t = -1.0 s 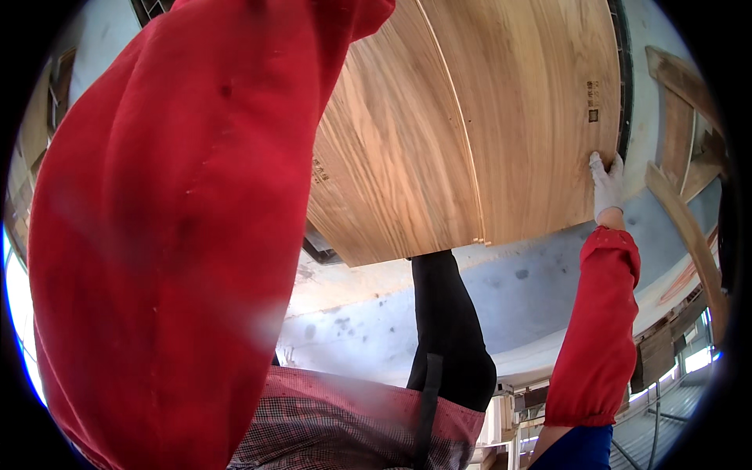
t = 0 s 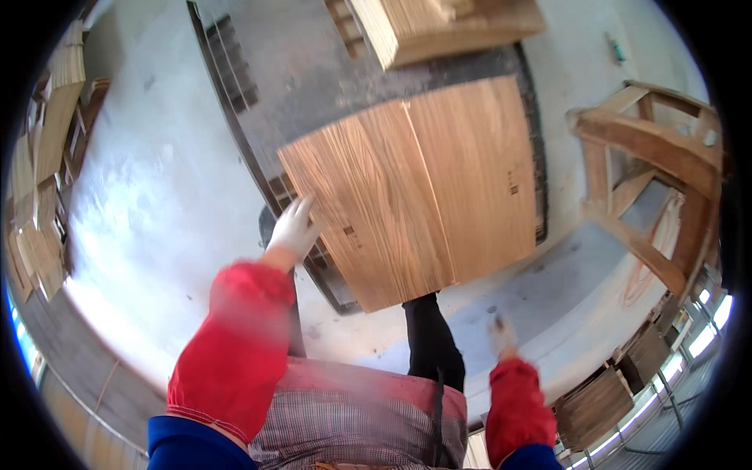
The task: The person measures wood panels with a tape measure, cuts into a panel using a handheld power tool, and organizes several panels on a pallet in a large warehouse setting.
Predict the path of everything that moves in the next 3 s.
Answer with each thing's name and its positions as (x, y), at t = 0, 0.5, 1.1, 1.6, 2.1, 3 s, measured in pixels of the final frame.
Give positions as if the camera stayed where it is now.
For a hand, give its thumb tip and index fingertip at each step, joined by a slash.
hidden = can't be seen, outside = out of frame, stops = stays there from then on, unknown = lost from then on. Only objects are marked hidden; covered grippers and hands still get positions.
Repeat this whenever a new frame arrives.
left hand: (318, 223)/(308, 199) (127, 302)/(127, 294) (119, 311)/(122, 294) (63, 243)/(70, 232) (53, 156)/(63, 148) unknown
right hand: (488, 322)/(497, 316) (366, 375)/(372, 361) (271, 393)/(274, 381) (138, 266)/(161, 249) (146, 104)/(174, 98) unknown

